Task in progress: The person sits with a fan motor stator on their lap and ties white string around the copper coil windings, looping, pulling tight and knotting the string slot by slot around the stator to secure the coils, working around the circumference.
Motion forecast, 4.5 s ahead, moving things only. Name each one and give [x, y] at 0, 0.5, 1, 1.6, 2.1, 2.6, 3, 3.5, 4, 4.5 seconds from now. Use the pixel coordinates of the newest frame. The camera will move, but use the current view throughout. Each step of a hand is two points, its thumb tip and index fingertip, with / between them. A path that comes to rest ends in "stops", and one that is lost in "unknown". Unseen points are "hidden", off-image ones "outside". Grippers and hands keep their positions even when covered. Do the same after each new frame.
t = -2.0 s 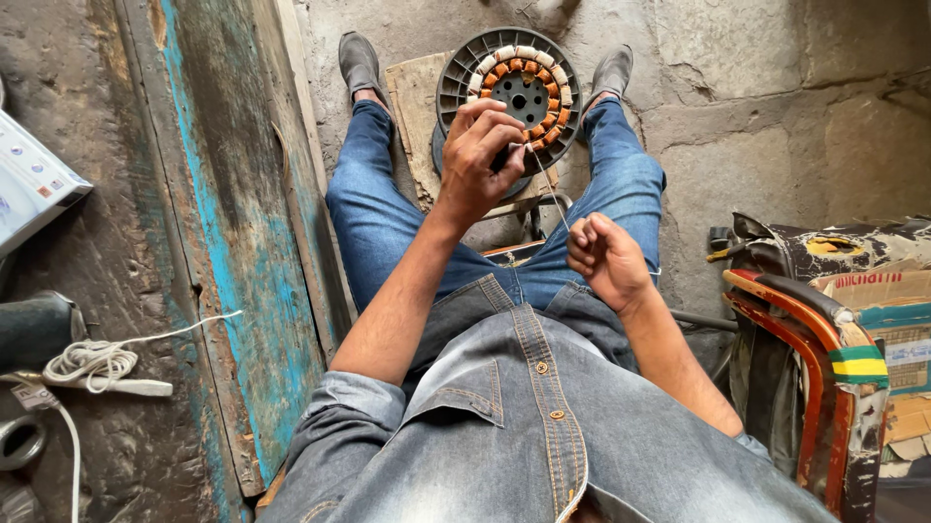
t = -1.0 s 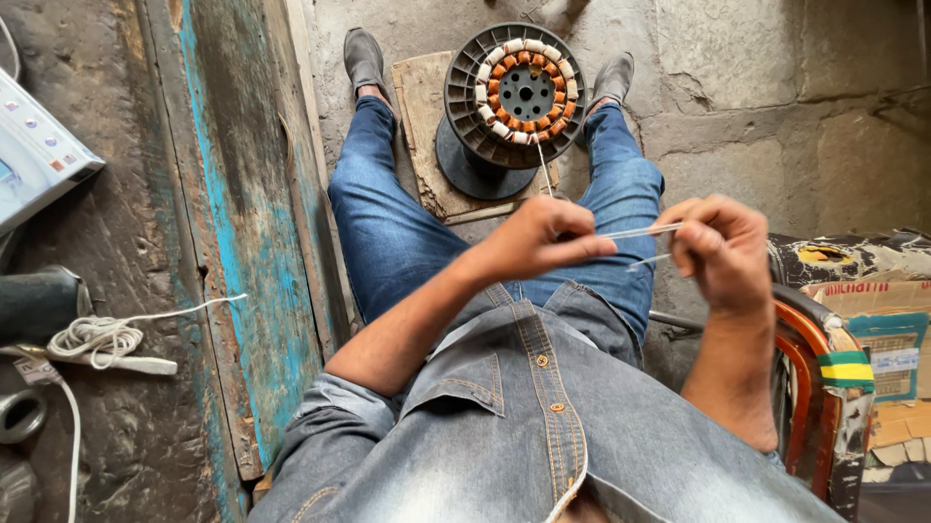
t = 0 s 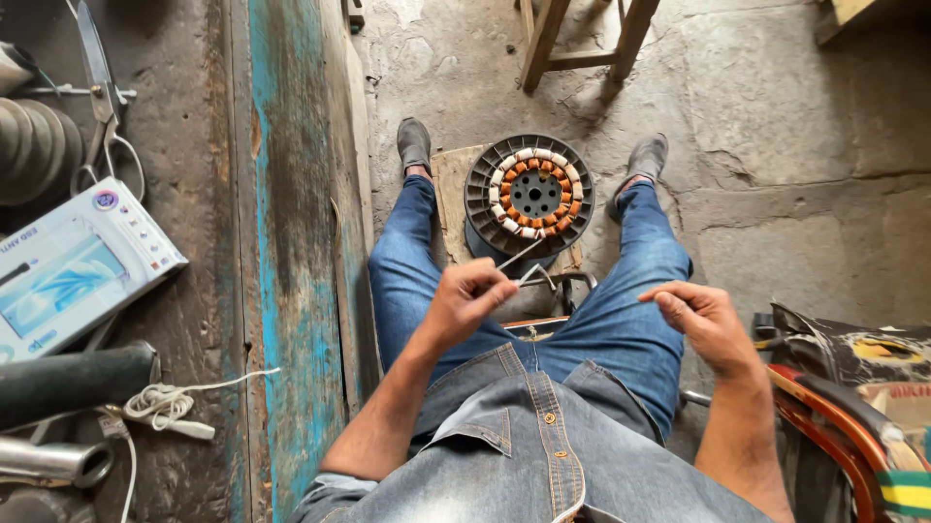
white binding string: [527, 266] [553, 305] [547, 298] [612, 275] [574, 296] [567, 281] [564, 277] [595, 272] [539, 288] [597, 231]
left hand: [516, 289]/[510, 294] [539, 300]/[536, 300] [518, 267]/[508, 270] [592, 411]/[562, 390] [567, 316]/[565, 314] [541, 312]/[545, 306] [545, 278]/[552, 272] [582, 305]/[581, 295] [505, 323]/[498, 317] [458, 300]/[427, 279]
right hand: [653, 298]/[640, 293] [571, 318]/[570, 317] [605, 330]/[608, 328] [620, 325]/[611, 316] [597, 290]/[591, 277] [591, 229]/[590, 227] [581, 258]/[582, 250] [600, 214]/[603, 207] [589, 210]/[584, 207] [586, 204]/[578, 202]

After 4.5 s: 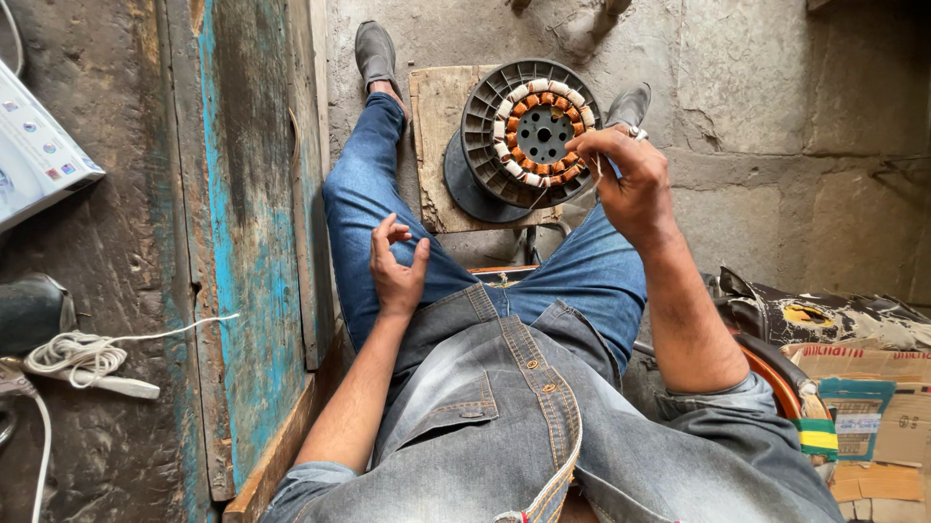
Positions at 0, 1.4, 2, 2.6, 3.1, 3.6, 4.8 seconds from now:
white binding string: [594, 183] [541, 169] [539, 166] [538, 160] [545, 197] [576, 182] [598, 215]
left hand: [428, 240]/[396, 214] [439, 225]/[424, 203] [449, 220]/[436, 198] [451, 220]/[439, 198] [450, 223]/[439, 202] [495, 229]/[483, 204] [520, 222]/[520, 224]
right hand: [586, 152]/[580, 149] [554, 199]/[557, 190] [550, 199]/[548, 190] [554, 202]/[546, 188] [559, 249]/[562, 248] [643, 284]/[640, 277] [631, 254]/[622, 268]

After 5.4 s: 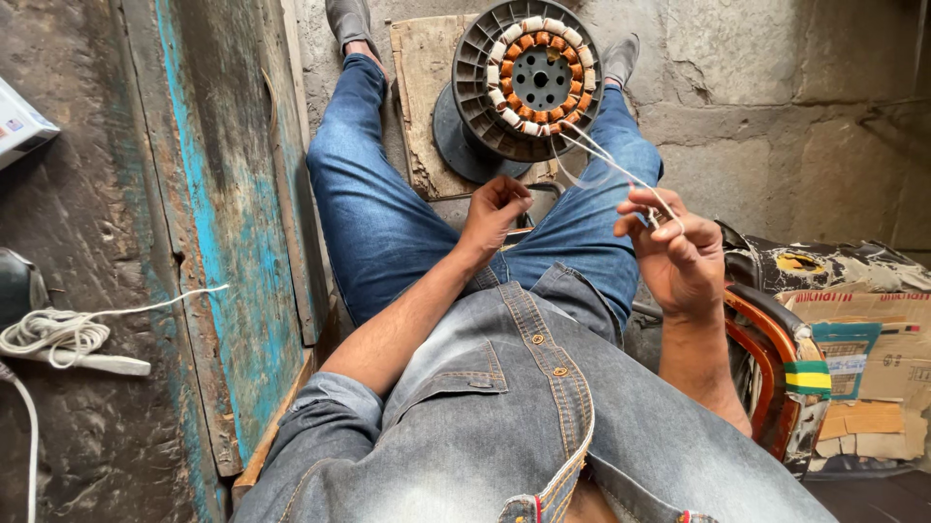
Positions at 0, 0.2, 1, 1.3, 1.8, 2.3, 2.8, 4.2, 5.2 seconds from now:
white binding string: [611, 163] [596, 186] [599, 193] [581, 199] [583, 189] [577, 179] [580, 189] [552, 201] [566, 205]
left hand: [535, 196]/[531, 192] [539, 199]/[545, 179] [582, 207]/[595, 195] [571, 202]/[576, 199] [564, 198]/[571, 185] [544, 215]/[543, 216] [535, 219]/[531, 222] [542, 139]/[549, 118] [542, 139]/[554, 120]
right hand: [680, 247]/[662, 236] [661, 259]/[636, 262] [635, 279]/[618, 286] [613, 249]/[599, 261] [615, 228]/[601, 235] [599, 221]/[587, 228] [595, 230]/[584, 239] [547, 262]/[538, 259] [583, 244]/[574, 248]

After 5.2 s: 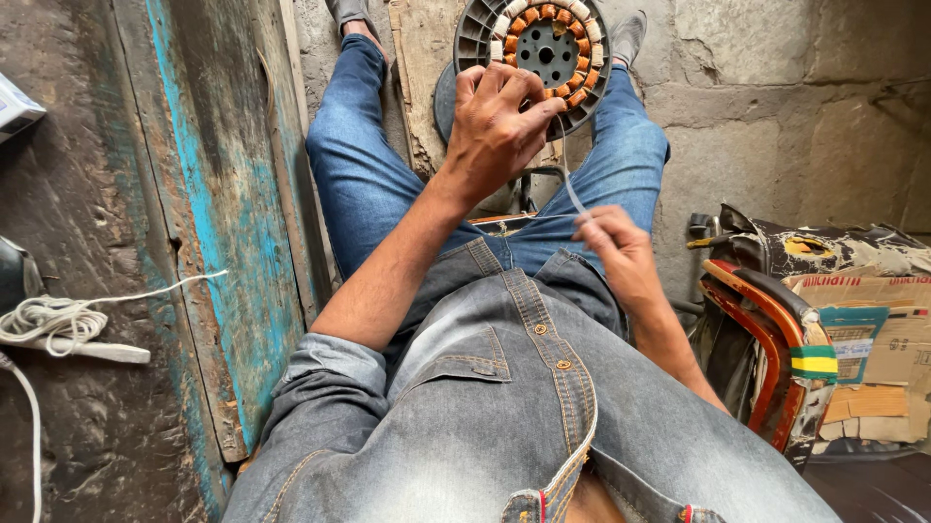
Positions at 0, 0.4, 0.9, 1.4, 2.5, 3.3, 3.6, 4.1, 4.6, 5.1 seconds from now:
white binding string: [570, 189] [576, 190] [561, 188] [542, 191] [556, 181] [558, 186] [560, 184] [561, 184] [552, 182] [545, 176]
left hand: [547, 120]/[560, 100] [556, 119]/[558, 102] [554, 112]/[553, 100] [558, 119]/[550, 110] [552, 126]/[552, 115] [538, 139]/[552, 126] [535, 138]/[550, 124] [536, 140]/[552, 118] [526, 149]/[550, 122] [534, 155]/[540, 118]
right hand: [588, 229]/[578, 233] [616, 265]/[618, 279] [587, 249]/[582, 267] [568, 232]/[567, 257] [597, 200]/[599, 226] [599, 193]/[610, 222] [602, 191]/[614, 217] [604, 186]/[612, 216] [589, 181]/[599, 214] [581, 193]/[584, 226]

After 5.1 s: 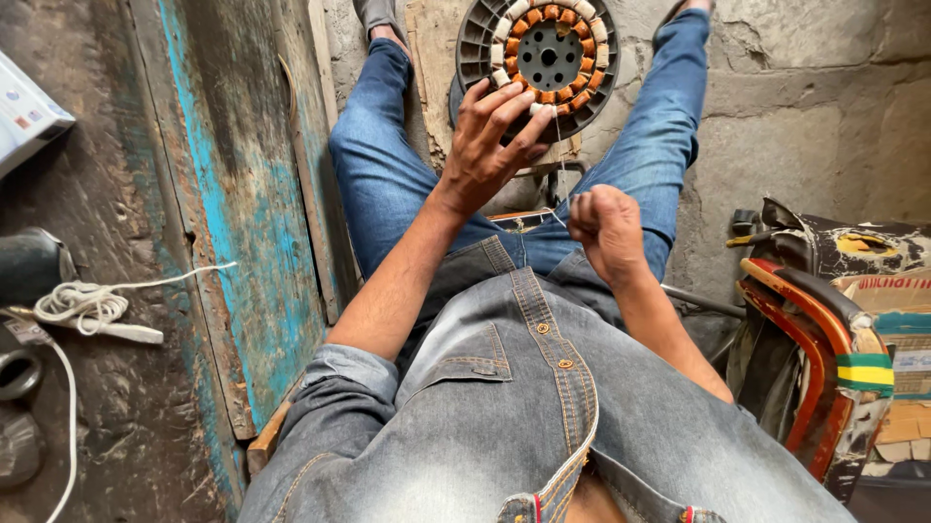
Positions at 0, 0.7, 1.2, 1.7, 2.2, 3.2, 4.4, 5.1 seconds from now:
white binding string: [563, 171] [567, 172] [556, 162] [570, 148] [544, 171] [571, 178] [598, 139] [604, 87]
left hand: [549, 150]/[552, 112] [547, 142]/[553, 111] [584, 221]/[584, 176] [470, 120]/[477, 131] [569, 207]/[568, 206] [522, 183]/[507, 178] [517, 188]/[505, 186] [517, 189]/[505, 186]
right hand: [600, 188]/[605, 222] [614, 183]/[616, 220] [601, 208]/[593, 220] [695, 182]/[693, 180] [575, 209]/[571, 198] [612, 167]/[599, 165] [594, 67]/[596, 65] [579, 88]/[576, 76]

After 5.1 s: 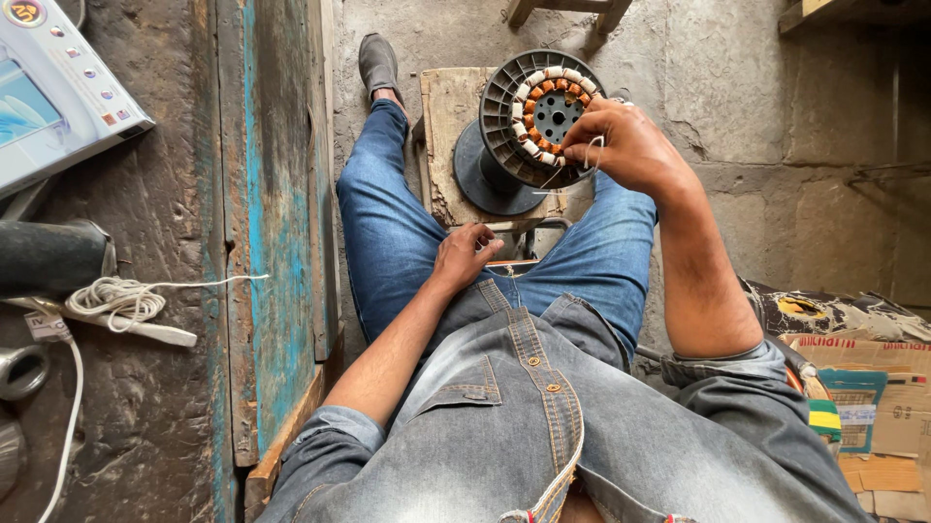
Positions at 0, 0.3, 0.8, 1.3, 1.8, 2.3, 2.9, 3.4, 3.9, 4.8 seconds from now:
white binding string: [591, 157] [566, 170] [514, 173] [519, 176] [532, 176] [567, 186] [579, 223] [598, 242] stops
left hand: [505, 241]/[493, 238] [503, 235]/[493, 230] [493, 217]/[479, 195] [507, 185]/[501, 184] [506, 143]/[516, 146] [657, 98]/[669, 32] [613, 84]/[611, 40] [566, 104]/[576, 71] [572, 164]/[590, 159] [561, 158]/[568, 140]
right hand: [570, 155]/[568, 146] [557, 170]/[572, 132] [551, 178]/[568, 169] [556, 174]/[573, 176] [556, 179]/[571, 186] [555, 211]/[565, 213] [637, 301]/[644, 303] [648, 325]/[655, 325] [641, 325]/[647, 321] [639, 335]/[645, 327]

